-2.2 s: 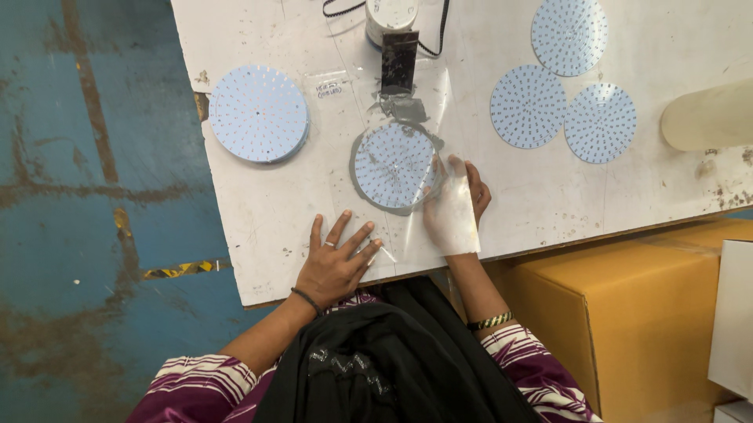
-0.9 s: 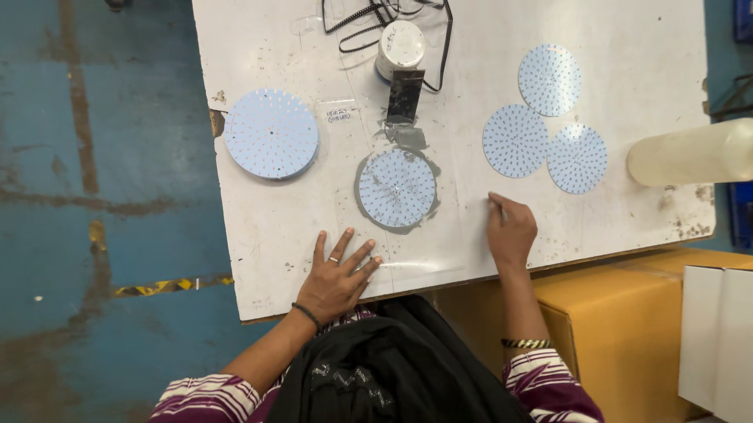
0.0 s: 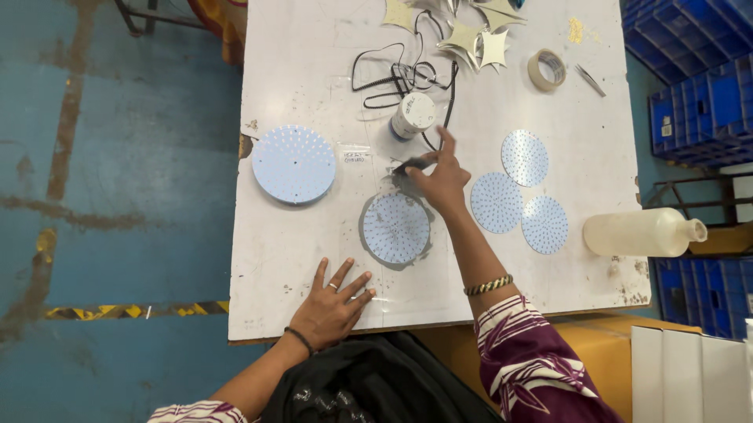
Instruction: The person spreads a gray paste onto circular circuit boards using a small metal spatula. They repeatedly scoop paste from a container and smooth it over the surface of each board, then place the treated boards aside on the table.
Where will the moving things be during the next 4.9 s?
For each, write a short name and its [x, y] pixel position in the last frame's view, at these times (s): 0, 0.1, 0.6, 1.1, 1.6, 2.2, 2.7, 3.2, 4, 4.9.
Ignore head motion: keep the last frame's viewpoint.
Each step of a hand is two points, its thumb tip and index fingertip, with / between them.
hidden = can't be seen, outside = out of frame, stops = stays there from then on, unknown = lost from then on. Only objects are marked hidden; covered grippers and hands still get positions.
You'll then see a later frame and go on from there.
small dark metal spatula: [411, 166] [406, 171] [386, 215] [393, 243] [427, 221] [426, 180] [425, 187] [390, 193] [397, 245] [413, 214]
right hand: [410, 173]/[438, 131] [407, 181]/[415, 151] [402, 233]/[386, 213] [415, 257]/[395, 252] [430, 225]/[429, 220] [437, 177]/[440, 175] [434, 187]/[432, 183] [407, 199]/[394, 187] [406, 267]/[389, 260] [436, 225]/[419, 219]

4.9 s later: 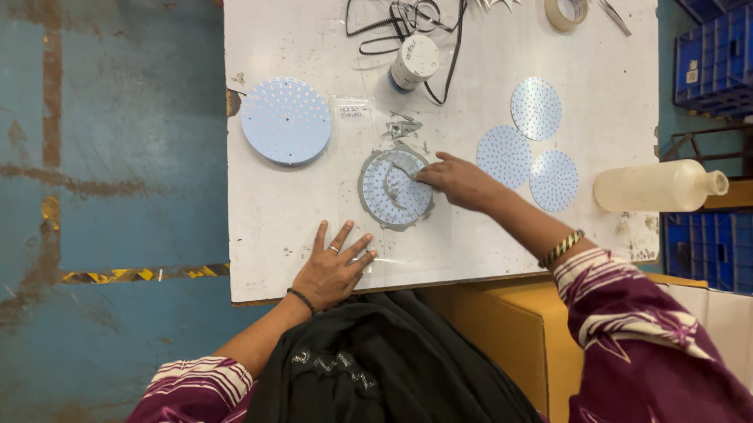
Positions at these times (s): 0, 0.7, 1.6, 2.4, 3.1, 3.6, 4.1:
small dark metal spatula: [411, 172] [396, 222] [406, 211] [393, 199] [408, 147] [398, 154] [427, 180]
right hand: [435, 183]/[416, 177] [407, 245]/[396, 224] [429, 223]/[404, 212] [413, 208]/[386, 199] [430, 161]/[411, 152] [412, 156]/[392, 160] [432, 185]/[421, 187]

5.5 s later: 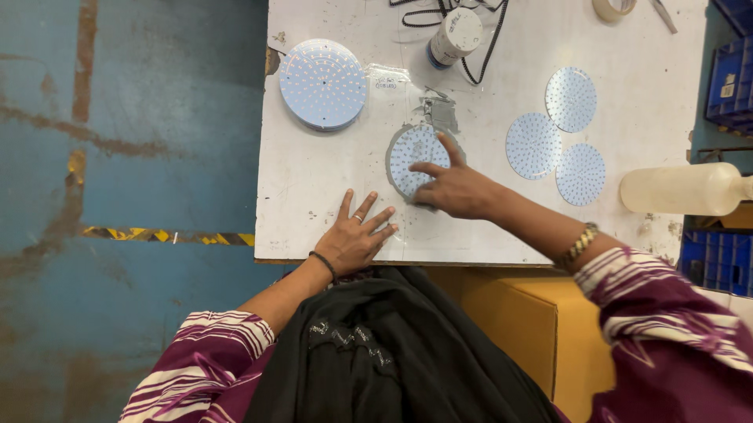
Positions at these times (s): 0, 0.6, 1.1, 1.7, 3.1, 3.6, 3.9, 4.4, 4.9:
small dark metal spatula: [420, 197] [435, 159] [444, 151] [454, 183] [455, 103] [438, 68] stops
clear plastic stencil sheet: [422, 162] [422, 162] [422, 162] [422, 162] [422, 162] [422, 162] [429, 155] [444, 136] [447, 132]
round pale blue circuit board: [422, 162] [422, 162] [422, 162] [422, 162] [422, 162] [422, 162] [422, 162] [422, 162] [454, 177]
left hand: [381, 241]/[393, 227] [380, 243]/[392, 228] [380, 245]/[393, 228] [379, 242]/[391, 226] [378, 244]/[390, 228] [382, 241]/[392, 226] [397, 233]/[411, 216] [418, 179]/[429, 163] [421, 170]/[432, 154]
right hand: [432, 199]/[421, 202] [441, 163]/[430, 162] [456, 160]/[438, 160] [464, 187]/[448, 185] [464, 113]/[468, 68] [465, 86]/[505, 19] [519, 190]/[522, 184] [320, 185]/[337, 149] [351, 167]/[366, 149]

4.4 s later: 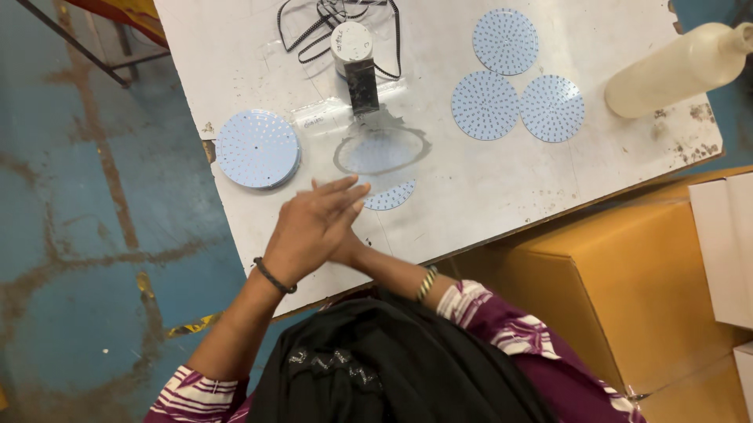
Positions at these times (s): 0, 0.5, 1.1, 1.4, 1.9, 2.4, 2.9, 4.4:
clear plastic stencil sheet: [381, 153] [381, 148] [378, 155] [381, 155] [372, 156] [359, 148] [352, 156] [383, 183]
round pale blue circuit board: [381, 175] [417, 182] [495, 181] stops
round pale blue circuit board: [256, 148] [256, 148] [256, 148] [256, 148] [256, 148] [236, 144] [218, 153] [384, 182]
left hand: [357, 209]/[365, 188] [355, 201]/[364, 180] [353, 211]/[361, 193] [355, 215]/[363, 197] [387, 198]/[390, 183] [389, 193]/[397, 177] [391, 189]/[400, 176] [358, 272]/[372, 253]
right hand: [303, 232]/[307, 194] [334, 201]/[344, 178] [364, 186]/[375, 160] [425, 194]/[447, 163] [276, 211]/[262, 161] [272, 166]/[249, 157] [260, 182]/[248, 177] [423, 201]/[420, 171]

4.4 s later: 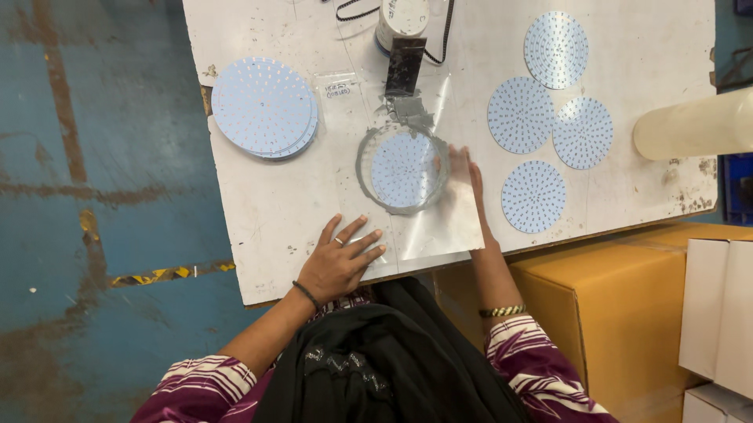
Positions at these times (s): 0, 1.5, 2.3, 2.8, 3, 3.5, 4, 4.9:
right hand: [441, 195]/[443, 164] [428, 195]/[447, 172] [433, 189]/[453, 159] [432, 188]/[449, 161] [435, 193]/[445, 163] [432, 190]/[446, 161] [433, 187]/[459, 155] [432, 195]/[442, 179]

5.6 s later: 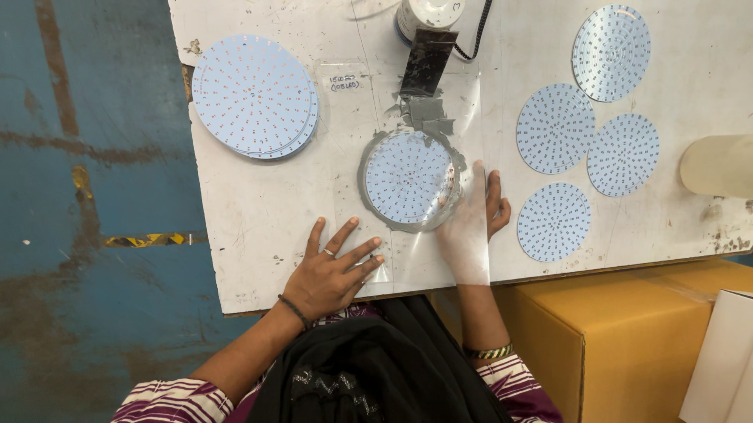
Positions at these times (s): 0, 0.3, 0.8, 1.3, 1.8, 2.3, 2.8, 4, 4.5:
right hand: [445, 198]/[478, 170] [448, 202]/[472, 170] [450, 202]/[459, 172] [443, 201]/[452, 179] stops

